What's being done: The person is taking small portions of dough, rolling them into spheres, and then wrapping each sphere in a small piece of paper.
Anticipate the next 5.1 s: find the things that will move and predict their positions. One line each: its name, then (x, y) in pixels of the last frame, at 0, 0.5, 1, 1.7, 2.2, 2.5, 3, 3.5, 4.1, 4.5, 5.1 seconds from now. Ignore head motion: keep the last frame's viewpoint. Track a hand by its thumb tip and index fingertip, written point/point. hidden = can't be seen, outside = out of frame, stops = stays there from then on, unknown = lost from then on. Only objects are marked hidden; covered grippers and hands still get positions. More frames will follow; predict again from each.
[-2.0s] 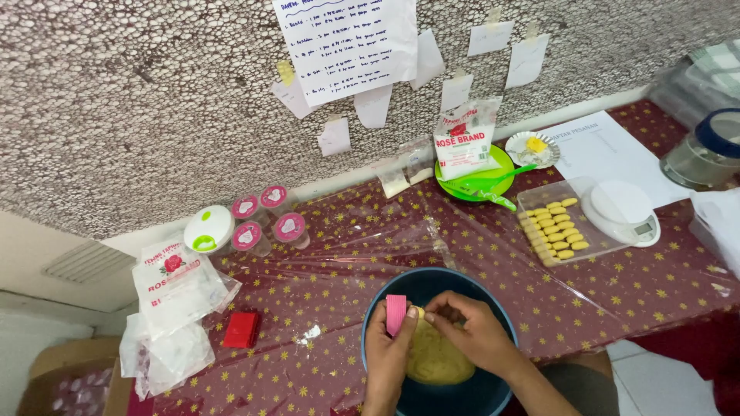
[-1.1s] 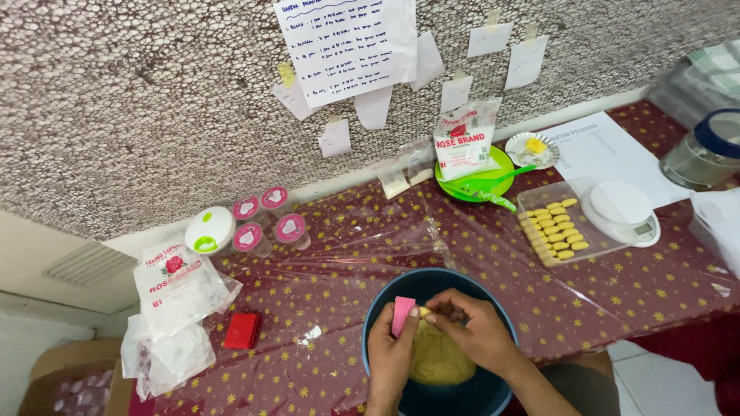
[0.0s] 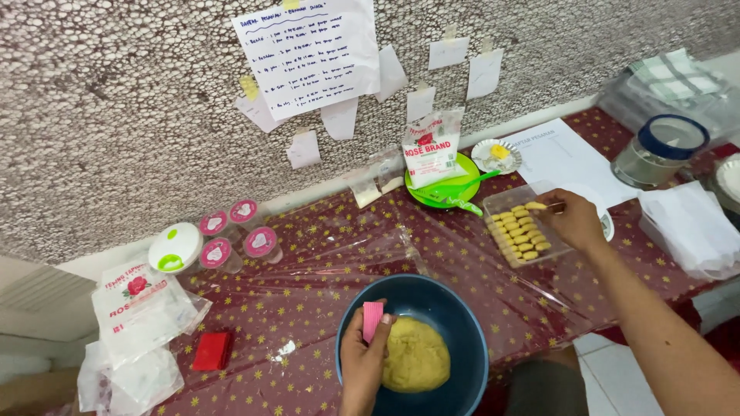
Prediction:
pink ridged plastic dough mold: (372, 320) (374, 319) (373, 318) (353, 316) (354, 314) (354, 315) (357, 316) (375, 316) (373, 315) (375, 316) (400, 341)
small yellow dough portion: hidden hidden hidden hidden hidden hidden hidden (389, 327) hidden hidden (404, 296)
left hand: (387, 314)/(386, 300) (389, 314)/(389, 304) (387, 314)/(390, 305) (369, 310)/(368, 299) (369, 310)/(369, 301) (371, 311)/(373, 303) (372, 312)/(373, 301) (380, 321)/(380, 317) (379, 319)/(378, 322) (379, 319)/(371, 311) (404, 347)/(405, 336)
right hand: (535, 212)/(538, 205) (537, 212)/(533, 208) (534, 214)/(531, 204) (469, 234)/(463, 226) (409, 356)/(395, 349) (412, 347)/(395, 345) (430, 347)/(398, 350) (420, 337)/(394, 343) (392, 357)/(382, 339) (404, 343)/(392, 342) (404, 302)/(396, 296)

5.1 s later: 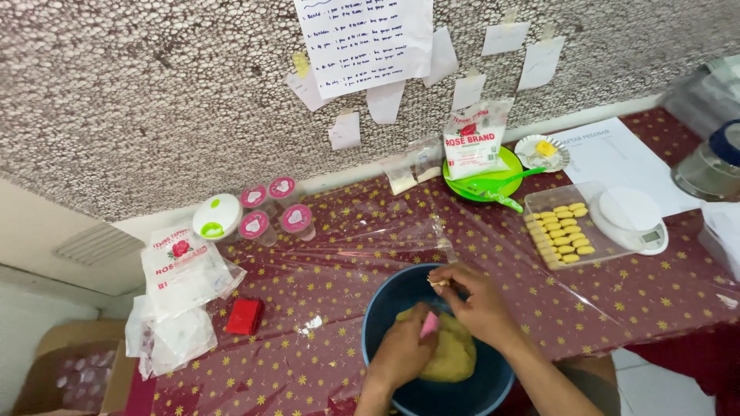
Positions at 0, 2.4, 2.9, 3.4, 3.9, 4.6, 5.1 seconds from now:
pink ridged plastic dough mold: (429, 326) (424, 358) stops
small yellow dough portion: (437, 282) hidden (402, 308) (420, 288) (422, 296) (396, 285) (396, 291)
right hand: (437, 288)/(429, 281) (468, 378)/(445, 303) (408, 322)/(401, 295) (425, 300)/(417, 274) (434, 295)/(426, 299) (429, 325)/(420, 321) (423, 309)/(422, 311)

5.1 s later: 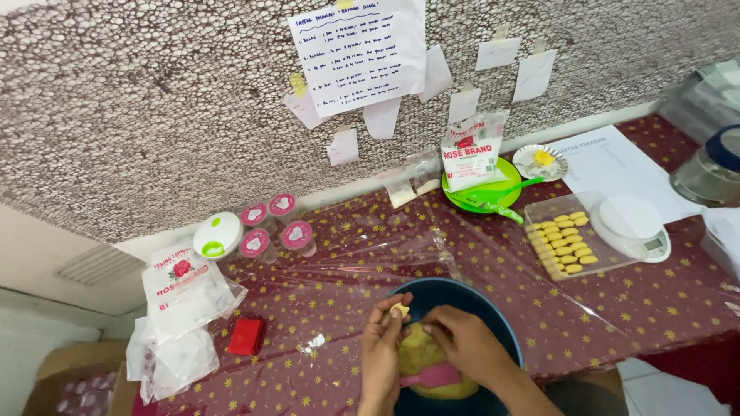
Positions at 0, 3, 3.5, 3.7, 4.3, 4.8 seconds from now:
small yellow dough portion: (400, 311) hidden hidden hidden (395, 356) (422, 337)
right hand: (427, 329)/(426, 331) (420, 364)/(433, 308) (425, 406)/(390, 324) outside/(368, 340) (455, 324)/(443, 312) (424, 342)/(412, 333)

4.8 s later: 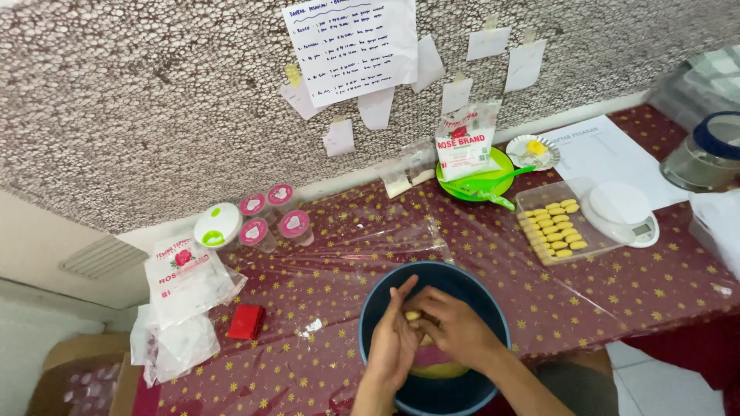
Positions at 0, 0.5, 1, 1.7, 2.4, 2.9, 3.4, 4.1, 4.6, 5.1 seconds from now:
pink ridged plastic dough mold: (430, 356) (430, 356) (438, 354) (422, 320) (424, 289) (427, 289) (430, 297) (431, 302) (434, 304) (438, 313)
small yellow dough portion: (413, 315) (413, 305) (433, 301) (452, 281) (425, 304) (423, 310) (421, 307) (418, 307) (419, 307) (426, 313)
left hand: (395, 292)/(416, 279) (415, 309)/(413, 297) (447, 359)/(424, 309) (419, 326)/(416, 320) (416, 313)/(418, 281) (418, 304)/(424, 289) (416, 303)/(424, 287) (419, 307)/(427, 297) (421, 307)/(426, 306) (421, 309)/(423, 315)
right hand: (415, 320)/(404, 312) (423, 315)/(411, 298) (431, 304)/(429, 295) (447, 283)/(445, 277) (426, 307)/(417, 301) (421, 315)/(415, 299) (422, 311)/(419, 285) (422, 315)/(418, 291) (422, 317)/(416, 294) (417, 325)/(409, 306)

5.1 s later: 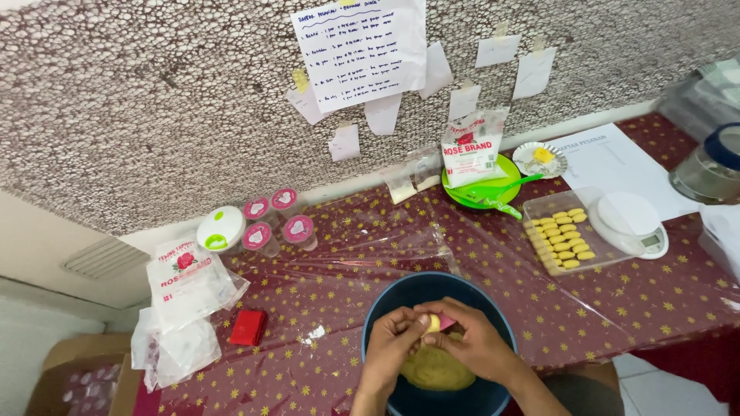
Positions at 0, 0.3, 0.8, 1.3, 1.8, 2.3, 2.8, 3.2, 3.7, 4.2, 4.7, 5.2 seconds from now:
pink ridged plastic dough mold: (445, 322) (447, 325) (449, 321) (417, 330) (433, 320) (440, 310) (443, 308) (443, 310) (413, 333) (445, 311) (448, 308) (439, 318)
left hand: (426, 318)/(429, 324) (432, 322)/(428, 329) (426, 321)/(425, 328) (438, 325)/(435, 321) (439, 324)/(434, 322) (426, 315)/(427, 323) (424, 315)/(428, 309) (425, 317)/(431, 313) (431, 322)/(436, 309) (428, 321)/(431, 326) (430, 322)/(433, 322) (434, 322)/(436, 318)
right hand: (424, 335)/(415, 315) (424, 337)/(417, 321) (427, 329)/(417, 315) (435, 318)/(426, 315) (435, 315)/(434, 305) (437, 313)/(430, 300) (433, 323)/(428, 297) (436, 320)/(429, 302) (439, 310)/(434, 299) (437, 314)/(432, 311) (439, 309)/(433, 306) (440, 312)/(435, 305)

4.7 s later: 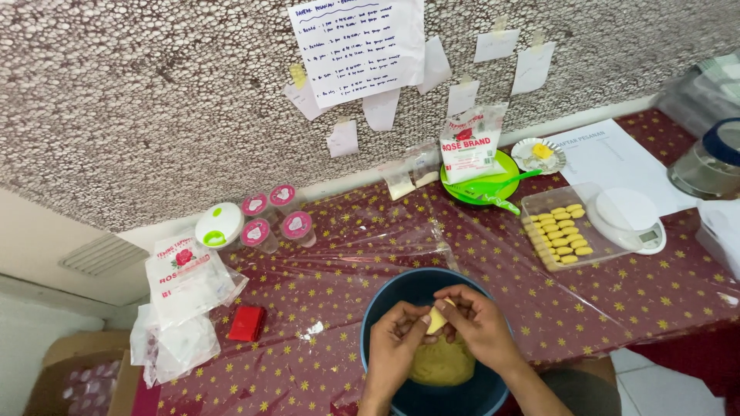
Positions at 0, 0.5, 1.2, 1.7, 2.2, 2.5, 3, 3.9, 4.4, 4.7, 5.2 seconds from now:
pink ridged plastic dough mold: (446, 303) (437, 313) (432, 314) (414, 331) (435, 301) (439, 300) (428, 329) (427, 317) (430, 320) stops
left hand: (429, 317)/(431, 317) (432, 317)/(435, 313) (425, 314)/(428, 299) (433, 318)/(432, 301) (432, 316)/(434, 307) (429, 315)/(431, 313) (420, 312)/(429, 297) (417, 310)/(420, 304) (421, 310)/(424, 304) (423, 314)/(429, 308) (425, 315)/(431, 307)

